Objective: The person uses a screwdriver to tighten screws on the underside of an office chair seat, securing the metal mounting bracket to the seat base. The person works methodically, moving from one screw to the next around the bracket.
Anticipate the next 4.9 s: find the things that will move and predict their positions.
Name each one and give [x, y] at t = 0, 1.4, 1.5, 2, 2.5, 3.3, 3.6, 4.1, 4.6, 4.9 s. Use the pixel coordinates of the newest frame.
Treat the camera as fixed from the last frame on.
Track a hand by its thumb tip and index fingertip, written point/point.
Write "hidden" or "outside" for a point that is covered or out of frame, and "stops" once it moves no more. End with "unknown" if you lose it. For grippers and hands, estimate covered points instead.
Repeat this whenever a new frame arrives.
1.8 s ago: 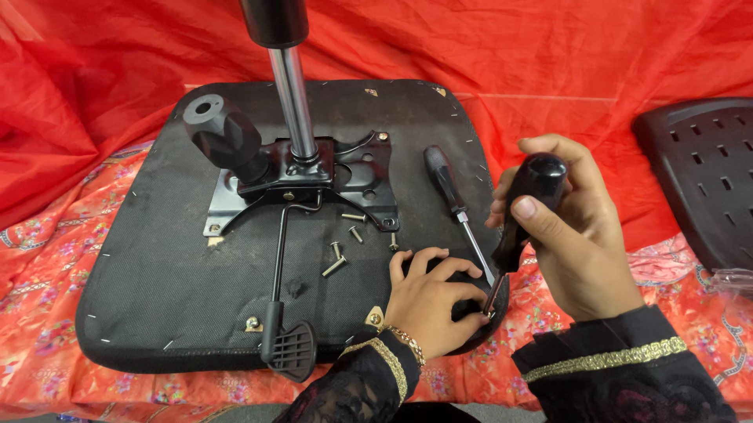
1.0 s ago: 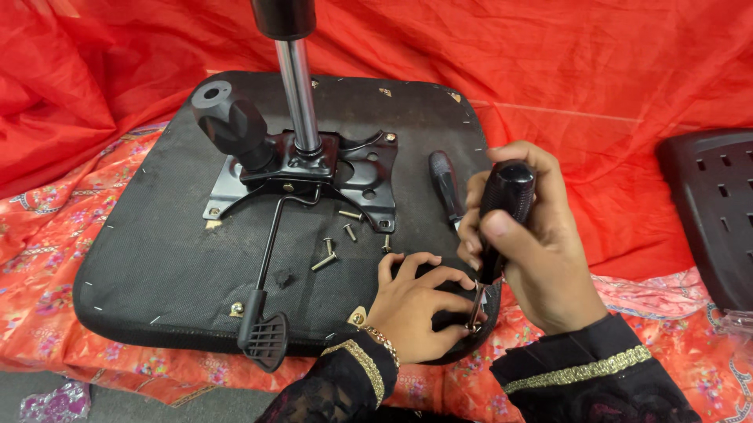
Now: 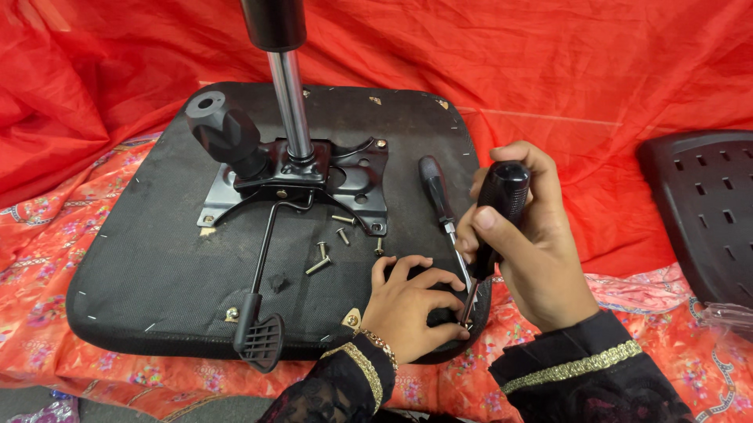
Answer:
black ribbed-handle screwdriver: [493, 228] [484, 227] [482, 228] [479, 227] [474, 228] [474, 226] [474, 227] [485, 224] [481, 224] [478, 226]
right hand: [478, 214]/[501, 149] [465, 207]/[484, 149] [457, 210]/[475, 156] [466, 204]/[469, 151] [462, 205]/[461, 153] [468, 200]/[470, 147] [457, 214]/[469, 147] [464, 205]/[479, 143] [467, 208]/[479, 144] [475, 198]/[477, 147]

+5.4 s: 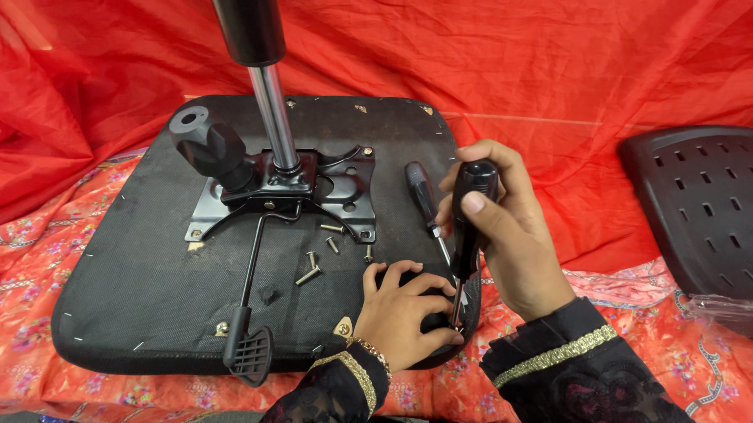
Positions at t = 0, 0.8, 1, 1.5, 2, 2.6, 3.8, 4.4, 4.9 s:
black ribbed-handle screwdriver: [469, 227] [471, 225] [464, 225] [460, 223] [465, 226] [478, 228] [473, 225] [485, 223] [482, 221]
left hand: [460, 343]/[446, 324] [458, 339]/[440, 328] [462, 341]/[439, 321] [461, 336]/[443, 319] [460, 336]/[444, 322] [468, 303]/[479, 260] [439, 328]/[450, 315] [455, 340]/[443, 316] [462, 338]/[440, 320]
right hand: [467, 198]/[466, 150] [456, 208]/[470, 151] [464, 206]/[460, 154] [472, 199]/[453, 150] [465, 206]/[455, 157] [463, 204]/[469, 162] [464, 201]/[485, 151] [466, 205]/[485, 163] [468, 203]/[481, 160]

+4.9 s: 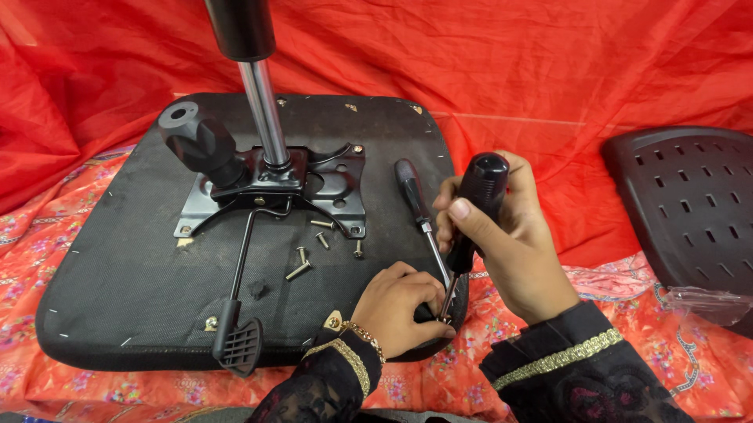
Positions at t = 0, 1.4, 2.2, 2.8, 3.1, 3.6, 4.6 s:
black ribbed-handle screwdriver: [472, 220] [463, 220] [455, 217] [454, 216] [454, 216] [452, 218] [445, 212]
right hand: [458, 202]/[472, 161] [456, 206]/[460, 174] [446, 215]/[453, 183] [444, 214]/[448, 184] [433, 225]/[433, 182] [426, 228]/[432, 172] [436, 211]/[436, 172]

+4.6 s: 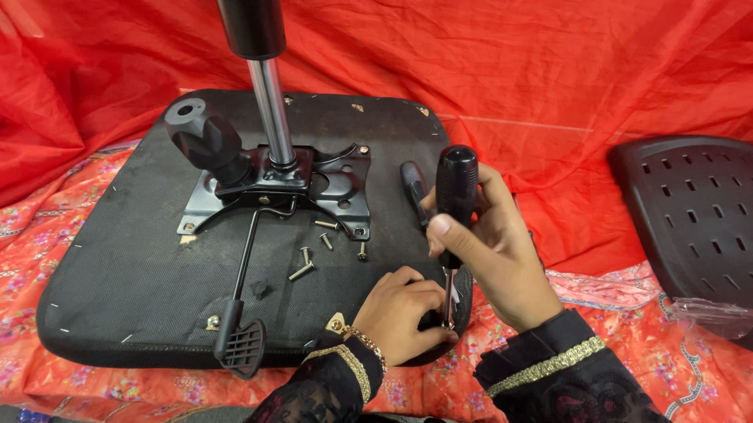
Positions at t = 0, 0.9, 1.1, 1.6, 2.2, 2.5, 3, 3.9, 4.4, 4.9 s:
black ribbed-handle screwdriver: [453, 215] [465, 211] [485, 205] [509, 202] [511, 205] [514, 207] [511, 207] [488, 213] [480, 217] [484, 217]
left hand: [453, 341]/[439, 324] [451, 336]/[440, 317] [449, 338]/[442, 322] [440, 336]/[457, 321] [456, 334]/[432, 317] [460, 336]/[435, 317] [446, 336]/[435, 325] [447, 341]/[448, 327] [455, 341]/[436, 321] [453, 337]/[440, 323]
right hand: [445, 213]/[444, 175] [455, 208]/[461, 164] [479, 194]/[485, 157] [510, 184]/[517, 153] [516, 185]/[519, 165] [517, 187]/[519, 166] [510, 191]/[515, 151] [473, 212]/[473, 166] [468, 213]/[481, 184] [474, 214]/[483, 186]

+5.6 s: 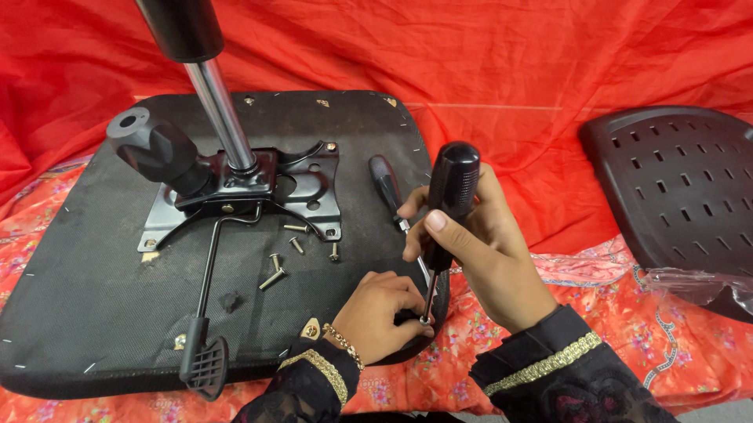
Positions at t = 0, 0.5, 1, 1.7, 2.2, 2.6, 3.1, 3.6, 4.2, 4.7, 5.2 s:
black ribbed-handle screwdriver: [446, 214] [447, 211] [440, 212] [441, 211] [450, 211] [442, 209] [436, 210] [433, 212] [436, 214] [427, 214] [440, 206]
right hand: [434, 218]/[436, 174] [419, 225]/[431, 176] [414, 229]/[420, 199] [417, 229]/[410, 191] [429, 219]/[434, 196] [416, 234]/[417, 177] [419, 231]/[411, 196] [415, 234]/[411, 194] [411, 243]/[409, 190] [408, 244]/[406, 195] [425, 234]/[420, 174]

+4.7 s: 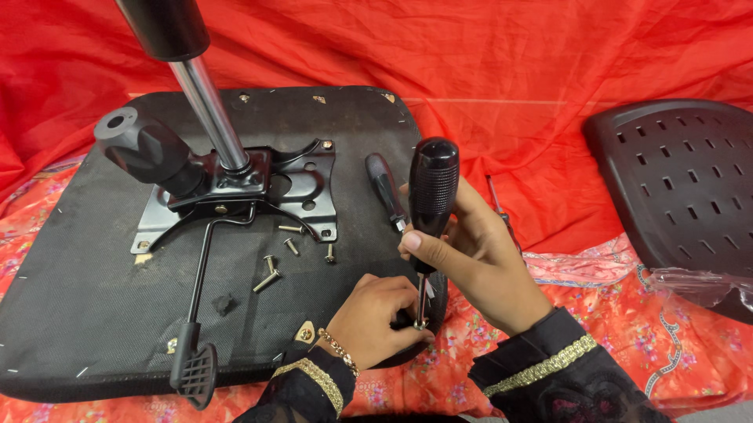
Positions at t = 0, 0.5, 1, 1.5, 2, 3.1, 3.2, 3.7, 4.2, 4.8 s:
black ribbed-handle screwdriver: [429, 211] [443, 203] [444, 207] [461, 211] [451, 210] [486, 207] [486, 198] [493, 195] [486, 199] [456, 212]
silver screw: [420, 324] [420, 324] [422, 324] [424, 325] [424, 326] [420, 321] [417, 317] [394, 302] hidden hidden
left hand: [431, 340]/[411, 321] [419, 332]/[419, 325] [419, 329]/[417, 324] [429, 333]/[415, 321] [436, 337]/[410, 323] [431, 333]/[412, 322] [430, 329]/[410, 316] [402, 312]/[391, 299] [348, 284]/[348, 268] [319, 301]/[327, 262]
right hand: [409, 242]/[407, 191] [426, 233]/[422, 170] [416, 240]/[417, 176] [435, 233]/[435, 190] [443, 231]/[430, 179] [467, 211]/[477, 169] [477, 208]/[481, 163] [494, 188]/[501, 164] [492, 188]/[500, 167] [459, 198]/[465, 185]

